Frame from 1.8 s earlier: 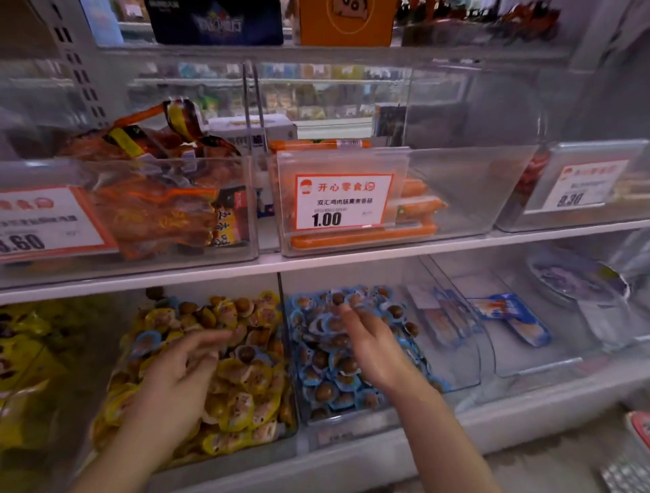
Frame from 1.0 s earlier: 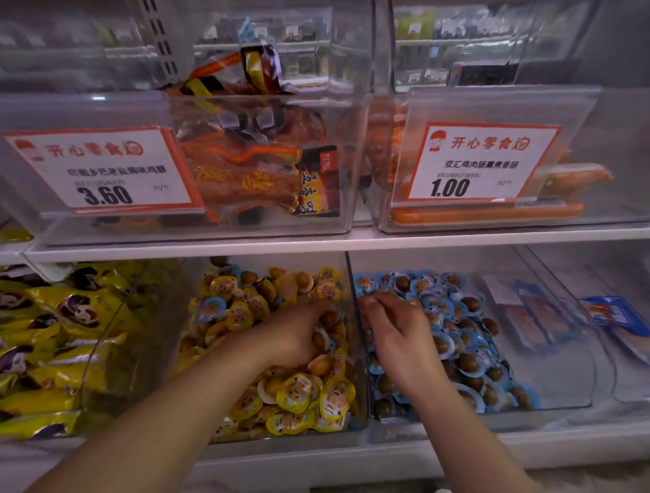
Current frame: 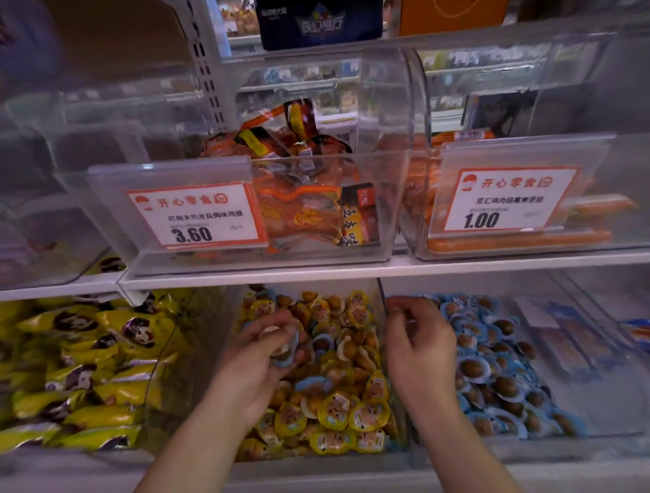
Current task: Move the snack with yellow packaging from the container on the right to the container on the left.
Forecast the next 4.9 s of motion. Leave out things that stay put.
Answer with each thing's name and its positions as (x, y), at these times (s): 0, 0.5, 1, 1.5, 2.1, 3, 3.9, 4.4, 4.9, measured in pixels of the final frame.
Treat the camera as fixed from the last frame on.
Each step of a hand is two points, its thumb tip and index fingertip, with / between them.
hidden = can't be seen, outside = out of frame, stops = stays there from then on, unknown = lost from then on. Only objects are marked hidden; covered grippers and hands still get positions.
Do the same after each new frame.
blue-wrapped egg snack: (282, 346) (274, 361) (264, 376) (266, 379) (267, 373) (368, 371) hidden hidden hidden
blue-wrapped egg snack: (252, 330) (252, 330) (252, 330) (291, 297) hidden hidden hidden hidden hidden
handful of blue-wrapped egg snacks: hidden hidden hidden hidden hidden hidden hidden (228, 316) (244, 318)
left hand: (296, 333)/(295, 313) (259, 353)/(274, 339) (249, 357)/(255, 350) (257, 361)/(262, 355) (256, 357)/(267, 343) (313, 403)/(315, 328) (212, 358)/(202, 332) (219, 340)/(216, 320) (218, 340)/(215, 319)
right hand: (398, 309)/(384, 303) (300, 375)/(300, 355) (282, 320)/(263, 328) (283, 311)/(282, 304) (251, 276)/(271, 281) (324, 362)/(325, 353) (236, 318)/(236, 306) (287, 352)/(303, 342) (257, 325)/(256, 298)

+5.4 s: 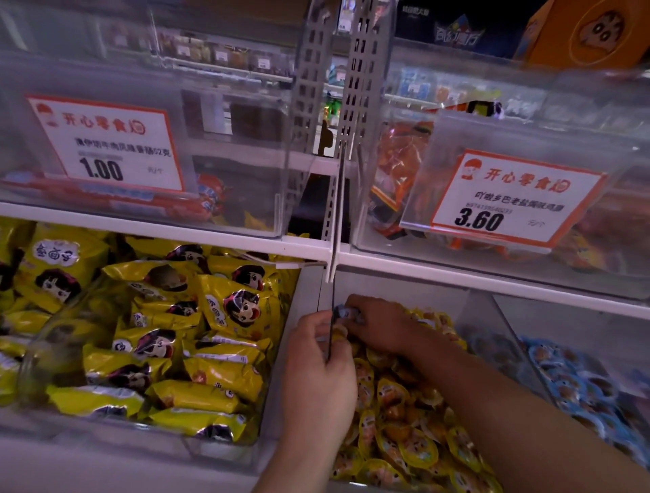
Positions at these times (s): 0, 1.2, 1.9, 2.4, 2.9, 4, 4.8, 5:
handful of blue-wrapped egg snacks: (347, 314) (524, 419) (532, 424) (473, 396) (503, 398) hidden hidden hidden
blue-wrapped egg snack: hidden (440, 341) (440, 341) (440, 341) (440, 341) (440, 341) (371, 330) (358, 328)
left hand: (339, 331)/(339, 312) (443, 360)/(459, 363) (459, 362)/(471, 362) (429, 357)/(431, 354) (465, 371)/(473, 356) (363, 351)/(378, 321) (332, 358)/(348, 320) (334, 359)/(352, 326)
right hand: (340, 318)/(348, 315) (471, 362)/(450, 363) (479, 349)/(430, 357) (452, 367)/(453, 347) (444, 352)/(422, 337) (603, 345)/(567, 328) (341, 357)/(343, 331) (341, 351)/(351, 344)

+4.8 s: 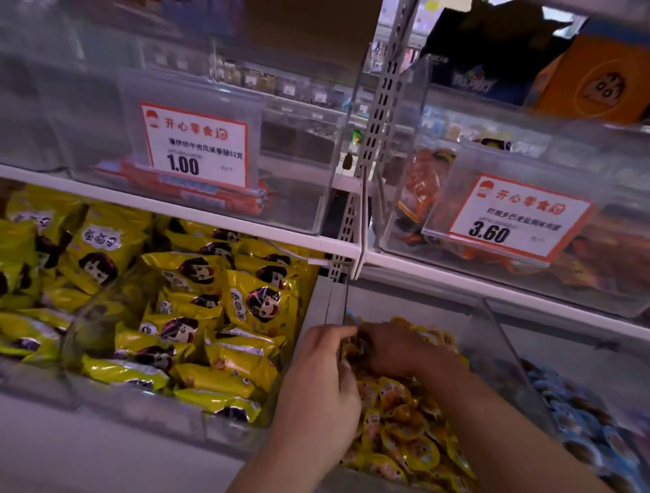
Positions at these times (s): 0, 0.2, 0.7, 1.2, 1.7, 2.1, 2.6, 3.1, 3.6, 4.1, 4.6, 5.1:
blue-wrapped egg snack: (378, 341) (366, 338) (387, 345) (418, 355) (388, 388) (385, 387) (387, 387) (385, 386) (386, 381) (463, 385) (570, 356) hidden
blue-wrapped egg snack: hidden hidden hidden hidden (403, 350) (420, 347) (395, 339) (416, 329) (442, 317) hidden hidden hidden
left hand: (345, 354)/(363, 321) (348, 356)/(366, 327) (350, 366)/(375, 334) (410, 346)/(422, 349) (395, 380)/(395, 358) (394, 375)/(396, 355) (392, 374)/(395, 355) (391, 376)/(395, 356) (392, 373)/(394, 355) (480, 381)/(475, 350) (512, 388)/(525, 365) (417, 367)/(436, 351)
right hand: (348, 364)/(350, 340) (348, 357)/(358, 352) (353, 350)/(347, 341) (427, 359)/(420, 338) (418, 344)/(406, 327) (431, 359)/(446, 369) (397, 346)/(407, 330) (377, 342)/(381, 336) (437, 311)/(429, 304) (474, 364)/(425, 362) (605, 342)/(577, 344) (599, 375)/(571, 355)

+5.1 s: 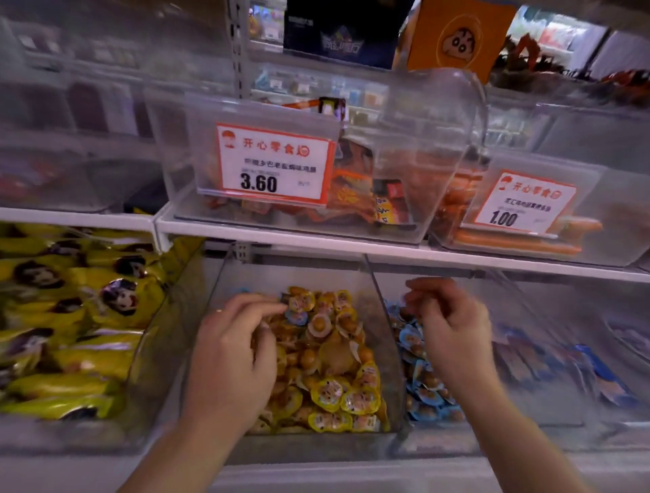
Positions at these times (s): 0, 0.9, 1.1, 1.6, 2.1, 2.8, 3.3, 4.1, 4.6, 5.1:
blue-wrapped egg snack: (297, 316) (299, 307) (289, 291) (291, 304) (312, 314) (249, 343) (242, 342) (281, 324) (431, 295) hidden
blue-wrapped egg snack: hidden hidden hidden hidden (270, 305) (286, 310) (300, 323) (337, 358) (422, 321) hidden
left hand: (263, 326)/(285, 308) (221, 331)/(242, 313) (228, 332)/(251, 313) (278, 320)/(290, 315) (271, 344)/(279, 318) (258, 338)/(262, 318) (259, 340)/(266, 324) (292, 322)/(294, 295) (361, 358)/(356, 311) (333, 360)/(342, 351)
right hand: (427, 300)/(406, 287) (294, 332)/(287, 315) (289, 312)/(282, 289) (290, 320)/(284, 298) (314, 308)/(310, 308) (287, 324)/(276, 301) (273, 323)/(275, 303) (331, 322)/(298, 329) (422, 296)/(417, 297) (538, 313)/(507, 325)

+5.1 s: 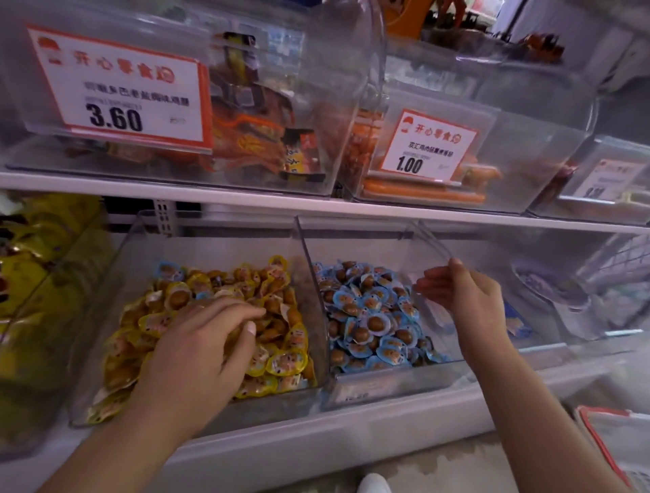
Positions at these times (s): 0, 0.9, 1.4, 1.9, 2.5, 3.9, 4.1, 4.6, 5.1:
blue-wrapped egg snack: (170, 272) (170, 272) (162, 281) (290, 254) hidden hidden hidden hidden hidden
blue-wrapped egg snack: hidden hidden hidden hidden hidden hidden (207, 281) (194, 305) (160, 308)
left hand: (251, 325)/(265, 316) (204, 367)/(198, 356) (213, 390)/(211, 376) (232, 345)/(233, 311) (151, 309)/(170, 291) (104, 321)/(107, 280) (123, 320)/(137, 279) (186, 293)/(201, 294) (175, 296)/(177, 289)
right hand: (453, 263)/(427, 277) (203, 252)/(197, 252) (169, 288)/(169, 286) (282, 243)/(275, 246) (373, 257)/(357, 256) (166, 274)/(176, 291) (183, 259)/(206, 279) (197, 309)/(182, 302) (226, 315)/(199, 293)

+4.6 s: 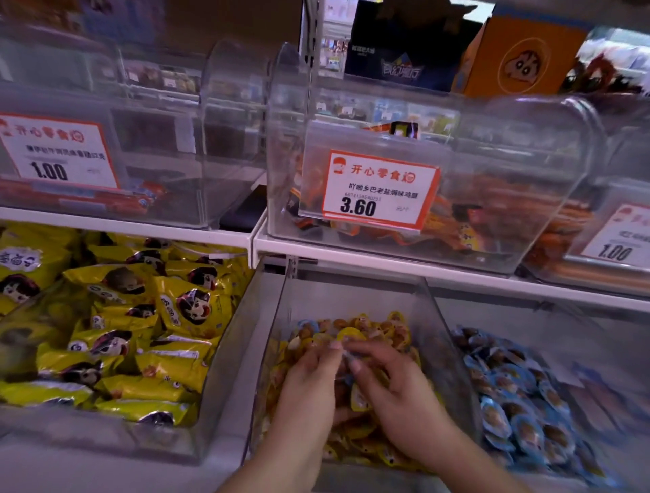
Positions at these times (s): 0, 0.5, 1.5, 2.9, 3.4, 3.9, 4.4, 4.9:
blue-wrapped egg snack: (347, 356) (318, 353) hidden (328, 337) (371, 356) (415, 378) hidden hidden
blue-wrapped egg snack: (308, 327) (308, 327) (290, 331) (407, 370) (433, 400) (484, 415) hidden hidden
yellow-wrapped egg snack: hidden hidden hidden (348, 352) (396, 354) hidden hidden hidden
blue-wrapped egg snack: hidden hidden hidden hidden (321, 433) (321, 433) (321, 433) (315, 408)
left hand: (339, 343)/(354, 347) (330, 344)/(333, 338) (332, 403)/(342, 372) (334, 342)/(343, 333) (374, 353)/(379, 343) (420, 382)/(417, 324) (316, 377)/(319, 376) (314, 411)/(304, 394)
right hand: (349, 360)/(339, 352) (367, 369)/(346, 343) (294, 344)/(294, 330) (389, 347)/(377, 341) (401, 347)/(389, 339) (418, 343)/(392, 352) (491, 372)/(488, 377) (349, 402)/(340, 366)

